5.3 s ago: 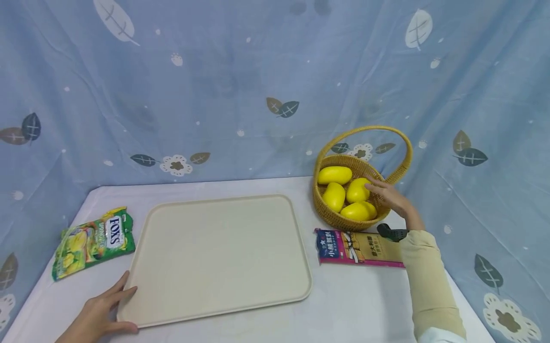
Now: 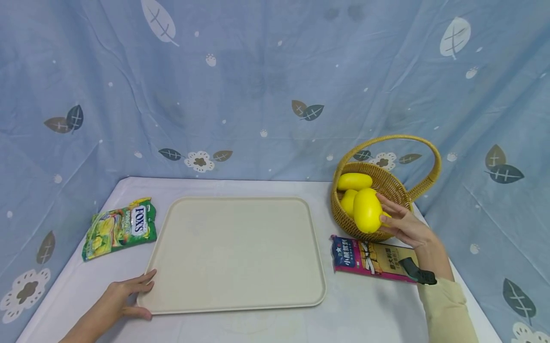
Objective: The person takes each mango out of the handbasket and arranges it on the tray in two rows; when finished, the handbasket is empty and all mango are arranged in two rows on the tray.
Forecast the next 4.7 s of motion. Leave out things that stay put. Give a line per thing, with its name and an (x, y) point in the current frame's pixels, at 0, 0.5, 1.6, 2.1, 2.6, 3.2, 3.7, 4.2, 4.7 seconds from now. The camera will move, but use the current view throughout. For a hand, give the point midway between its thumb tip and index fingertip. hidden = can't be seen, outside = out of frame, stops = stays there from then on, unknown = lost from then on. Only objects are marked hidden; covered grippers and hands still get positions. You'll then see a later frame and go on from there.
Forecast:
yellow mango: (368, 211) (354, 218) (323, 232) (315, 234) (306, 231) (291, 225) (277, 222) (263, 222) (250, 217)
right hand: (380, 206) (366, 214) (331, 226) (323, 231) (315, 228) (299, 221) (284, 219) (270, 217) (257, 213)

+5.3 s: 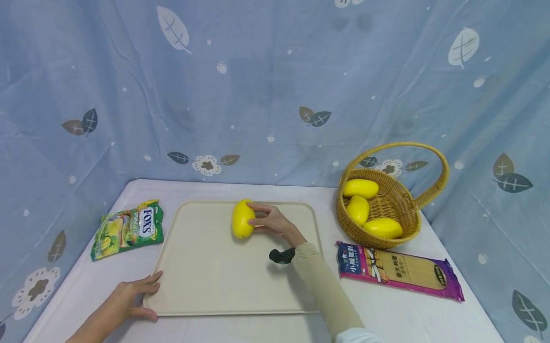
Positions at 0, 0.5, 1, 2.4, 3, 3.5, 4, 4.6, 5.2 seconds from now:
yellow mango: (243, 219) (228, 217) (220, 216) stops
right hand: (249, 215) (233, 213) (223, 212) (225, 213) (227, 213) (227, 213) (233, 211) (263, 211) (299, 218)

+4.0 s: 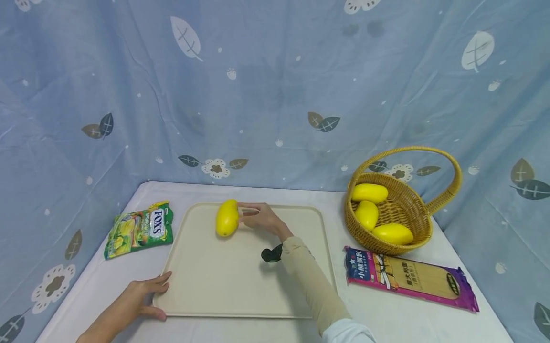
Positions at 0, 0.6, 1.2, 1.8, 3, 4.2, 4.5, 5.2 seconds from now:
right hand: (240, 213) (270, 214) (306, 221) (348, 220) (377, 210) (370, 206) (374, 206) (378, 205)

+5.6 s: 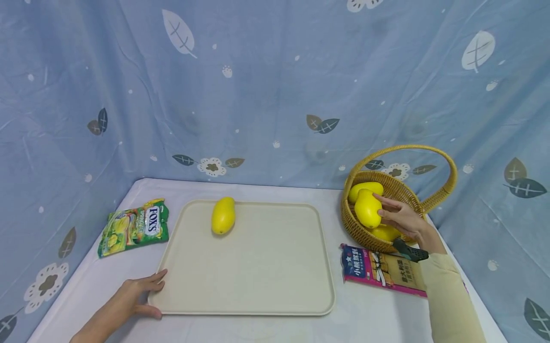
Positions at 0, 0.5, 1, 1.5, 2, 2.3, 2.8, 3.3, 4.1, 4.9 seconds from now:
yellow mango: (368, 209) (369, 211) (366, 217) (352, 217) (328, 219) (316, 219) (304, 220) (294, 220) (276, 216) (271, 216)
right hand: (376, 203) (379, 206) (377, 212) (361, 213) (335, 214) (324, 213) (312, 216) (301, 217) (282, 213) (278, 213)

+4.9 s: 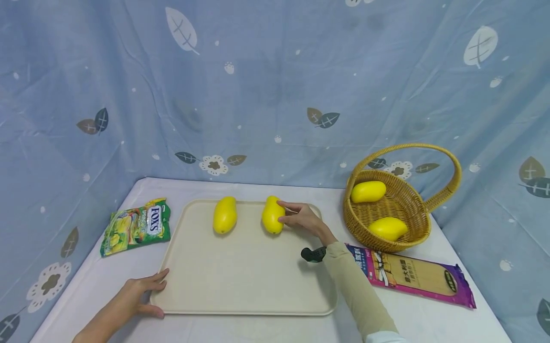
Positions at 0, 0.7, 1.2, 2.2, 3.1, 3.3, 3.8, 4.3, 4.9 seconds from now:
yellow mango: (388, 229) (388, 229) (388, 229) (388, 229) (388, 229) (388, 229) (383, 226) (384, 225) (380, 221)
right hand: (280, 212) (278, 213) (278, 212) (311, 212) (395, 219) (405, 219) (395, 212) (394, 217) (390, 215)

